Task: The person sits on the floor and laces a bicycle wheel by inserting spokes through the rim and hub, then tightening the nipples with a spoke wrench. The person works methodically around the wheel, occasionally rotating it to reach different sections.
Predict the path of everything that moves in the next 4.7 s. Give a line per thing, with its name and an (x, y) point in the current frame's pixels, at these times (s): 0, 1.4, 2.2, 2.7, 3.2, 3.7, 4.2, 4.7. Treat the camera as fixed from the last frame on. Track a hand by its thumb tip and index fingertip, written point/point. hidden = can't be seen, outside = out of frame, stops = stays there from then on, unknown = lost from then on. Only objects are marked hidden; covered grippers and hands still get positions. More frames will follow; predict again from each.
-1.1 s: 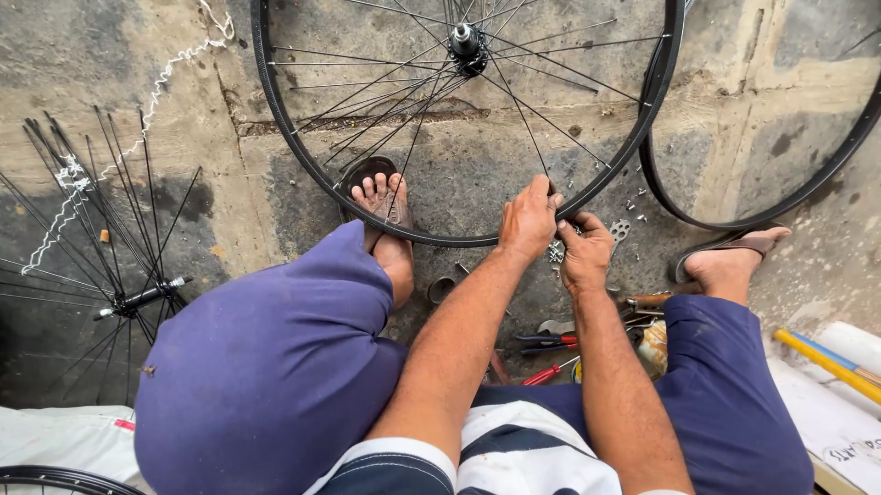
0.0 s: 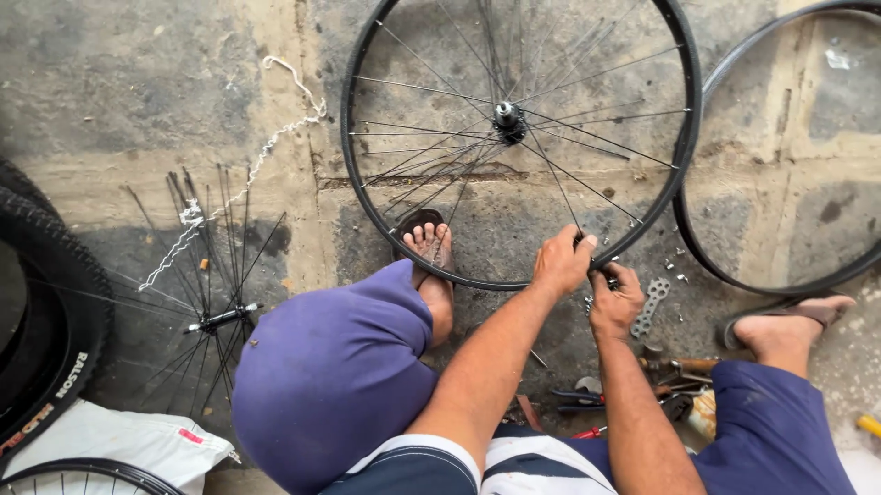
left hand: (592, 238)/(580, 240) (588, 243)/(579, 243) (585, 232)/(573, 240) (494, 150)/(482, 137) (462, 153)/(461, 149) (489, 191)/(460, 155) (489, 172)/(447, 155) (483, 171)/(461, 161)
right hand: (594, 272)/(602, 266) (595, 277)/(600, 271) (593, 277)/(600, 272) (575, 264)/(585, 262) (567, 258)/(576, 253) (560, 265)/(567, 262) (554, 269)/(563, 265) (547, 271)/(555, 267)

